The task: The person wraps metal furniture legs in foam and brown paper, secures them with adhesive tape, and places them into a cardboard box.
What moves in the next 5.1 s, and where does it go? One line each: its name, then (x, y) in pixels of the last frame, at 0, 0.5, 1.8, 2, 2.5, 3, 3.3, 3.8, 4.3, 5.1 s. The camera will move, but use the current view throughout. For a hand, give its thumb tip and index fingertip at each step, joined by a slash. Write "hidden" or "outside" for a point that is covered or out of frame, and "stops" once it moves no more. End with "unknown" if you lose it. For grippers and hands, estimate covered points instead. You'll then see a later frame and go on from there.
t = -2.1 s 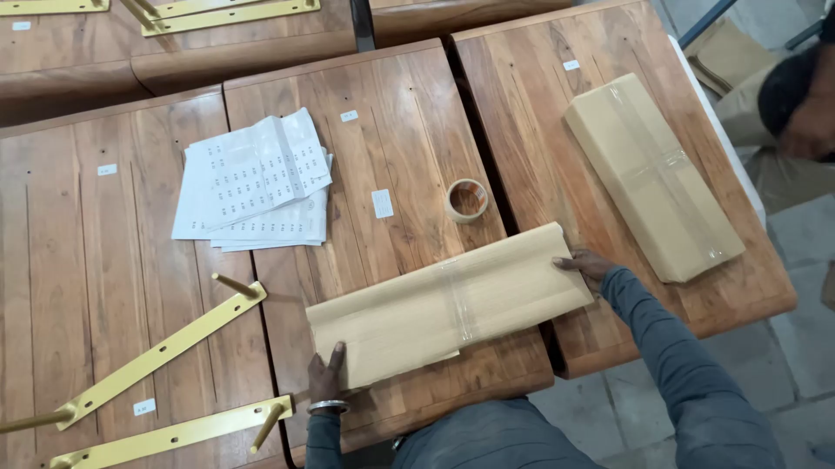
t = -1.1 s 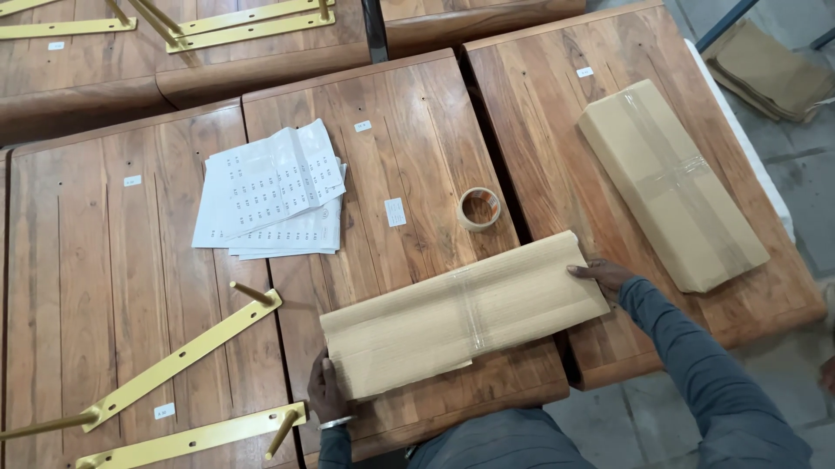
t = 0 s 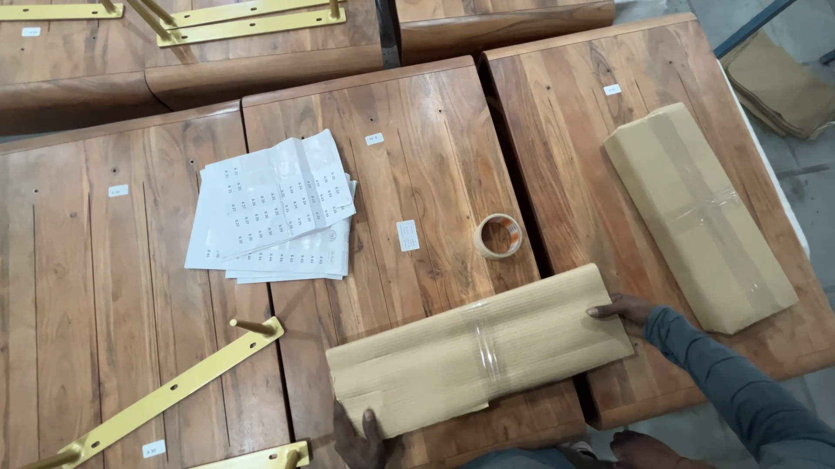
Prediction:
long brown paper-wrapped package: (481, 349) (484, 350) (491, 324) (496, 330) (505, 326) (493, 335) (481, 343) (462, 351) stops
left hand: (367, 410)/(337, 397) (358, 400)/(338, 394) (371, 373)/(361, 372) (375, 374)/(365, 373) (389, 375)/(380, 373) (428, 374)/(366, 387) (428, 368)/(361, 388) (423, 369)/(368, 381) (413, 370)/(371, 378) (418, 365)/(356, 360)
right hand: (592, 310)/(584, 308) (587, 312)/(588, 304) (579, 290)/(573, 290) (584, 293)/(578, 294) (586, 290)/(576, 286) (537, 265)/(539, 232) (387, 375)/(350, 367) (395, 381)/(362, 369) (391, 374)/(357, 356) (374, 367)/(371, 353)

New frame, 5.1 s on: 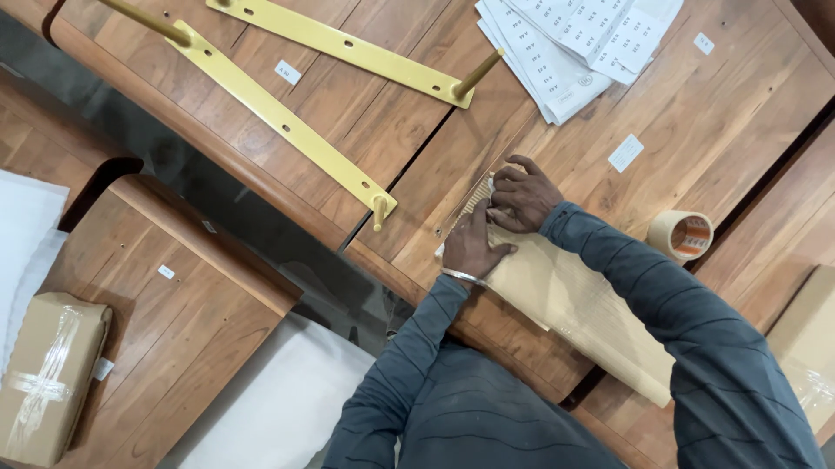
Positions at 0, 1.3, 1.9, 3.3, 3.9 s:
long brown paper-wrapped package: (564, 290) (558, 299) (563, 304) (624, 335) (584, 326)
left hand: (518, 255)/(482, 198) (495, 275)/(443, 246) (481, 264)/(448, 236) (509, 271)/(493, 215) (492, 262)/(495, 222)
right hand: (491, 218)/(498, 208) (484, 203)/(487, 201) (485, 205)/(489, 204) (498, 223)/(501, 212) (673, 374)/(723, 397)

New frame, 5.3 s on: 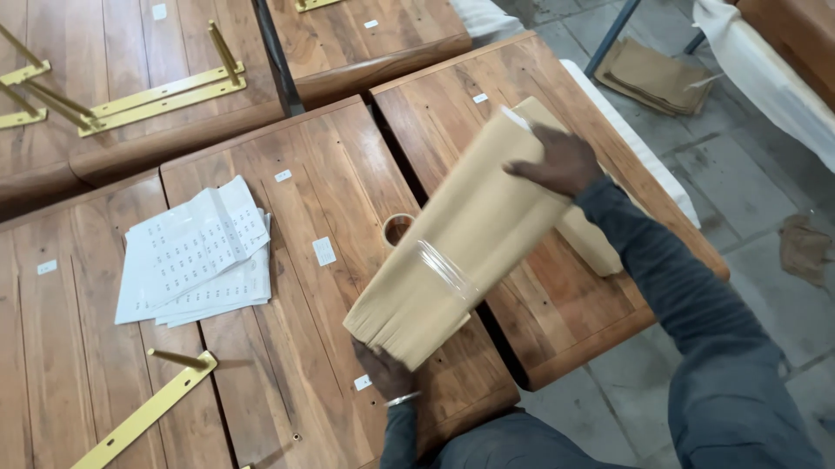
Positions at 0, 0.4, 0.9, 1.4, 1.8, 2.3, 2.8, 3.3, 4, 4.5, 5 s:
long brown paper-wrapped package: (459, 241) (318, 291) (299, 339) (309, 316) (304, 327) (315, 306) (320, 306) (312, 289) stops
left hand: (377, 345)/(354, 336) (384, 337)/(346, 335) (307, 319)/(210, 260) (311, 287)/(245, 245) (233, 289)/(154, 244) (249, 261)/(200, 227) (258, 271)/(246, 240) (246, 256)/(252, 218) (292, 300)/(249, 247) (311, 280)/(258, 240) (301, 242)/(296, 208)
right hand: (507, 170)/(530, 133) (268, 287)/(278, 239) (288, 314)/(249, 274) (313, 283)/(288, 249) (269, 247)/(266, 225) (281, 223)/(280, 219) (313, 281)/(304, 213) (316, 258)/(308, 206) (327, 250)/(318, 192) (331, 264)/(354, 209) (332, 251)/(340, 196)

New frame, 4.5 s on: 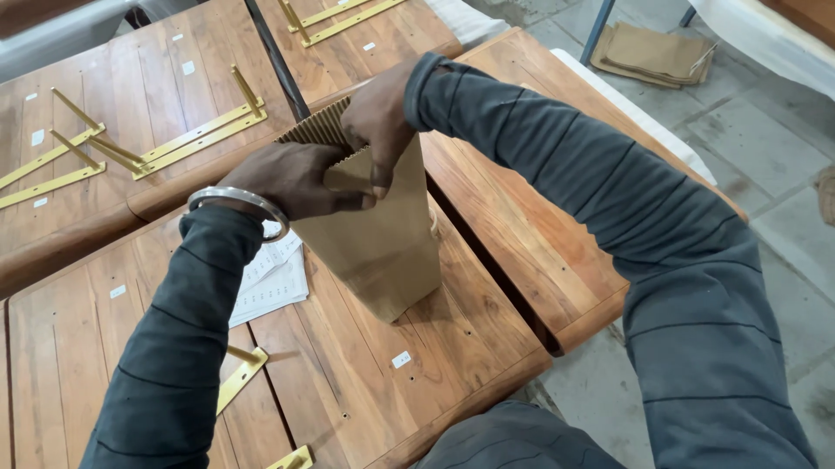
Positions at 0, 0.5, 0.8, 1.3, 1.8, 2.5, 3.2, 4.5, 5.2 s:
left hand: (367, 214)/(316, 196) (356, 171)/(345, 151) (356, 180)/(337, 176) (356, 179)/(339, 161) (357, 156)/(337, 171) (303, 190)/(244, 173) (326, 214)/(254, 203) (402, 244)/(365, 206) (397, 228)/(368, 182)
right hand: (382, 196)/(393, 152) (380, 192)/(379, 147) (376, 184)/(358, 135) (385, 179)/(373, 147) (368, 164)/(382, 71) (371, 148)/(381, 112) (374, 270)/(351, 175) (405, 239)/(392, 183) (402, 175)/(394, 150)

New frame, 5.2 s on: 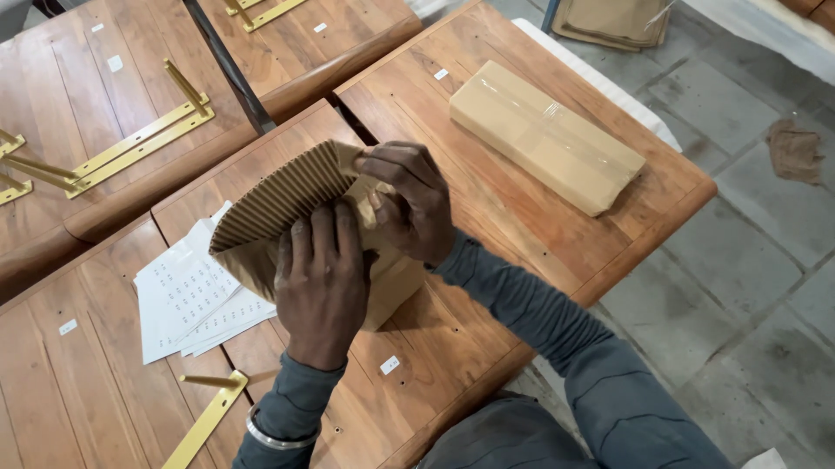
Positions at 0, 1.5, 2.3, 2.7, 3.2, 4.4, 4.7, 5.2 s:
long brown paper-wrapped package: (359, 241) (343, 254) (370, 244) (388, 249) (385, 251) (384, 253) (384, 255) (387, 227)
left hand: (372, 244)/(336, 198) (312, 262)/(286, 243) (304, 217)/(304, 175) (398, 264)/(375, 222) (370, 240)/(382, 209) (397, 245)/(350, 218) (389, 243)/(350, 222) (373, 206)/(326, 148)
right hand: (374, 189)/(364, 162) (354, 201)/(361, 198) (372, 160)/(362, 153) (414, 209)/(401, 183) (392, 224)/(371, 192) (391, 242)/(358, 186) (386, 242)/(368, 189) (417, 129)/(378, 86)

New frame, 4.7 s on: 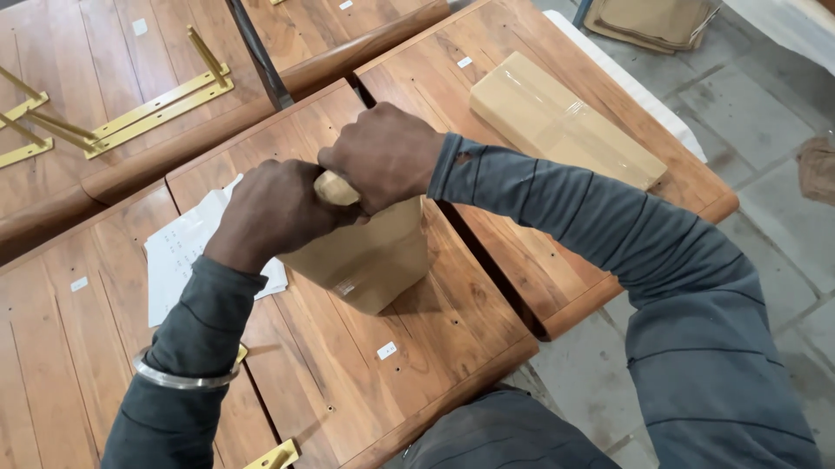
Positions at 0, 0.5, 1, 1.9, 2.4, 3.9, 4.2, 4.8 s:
long brown paper-wrapped package: (359, 234) (359, 205) (360, 201) (389, 265) (368, 264) (380, 252) (335, 277) (332, 248)
roll of adhesive tape: hidden (418, 191) (413, 176) (223, 117) (229, 159) (304, 220) (287, 202) (404, 285)
left hand: (364, 222)/(327, 197) (347, 183)/(298, 117) (338, 207)/(303, 158) (388, 225)/(384, 193) (247, 106)/(223, 59) (350, 261)/(353, 242) (279, 260)/(270, 216) (319, 248)/(297, 237)
right hand: (363, 221)/(348, 165) (403, 106)/(367, 56) (422, 201)/(420, 191) (277, 143)/(252, 102) (308, 182)/(287, 151) (321, 226)/(302, 215) (310, 192)/(288, 184) (420, 283)/(412, 270)

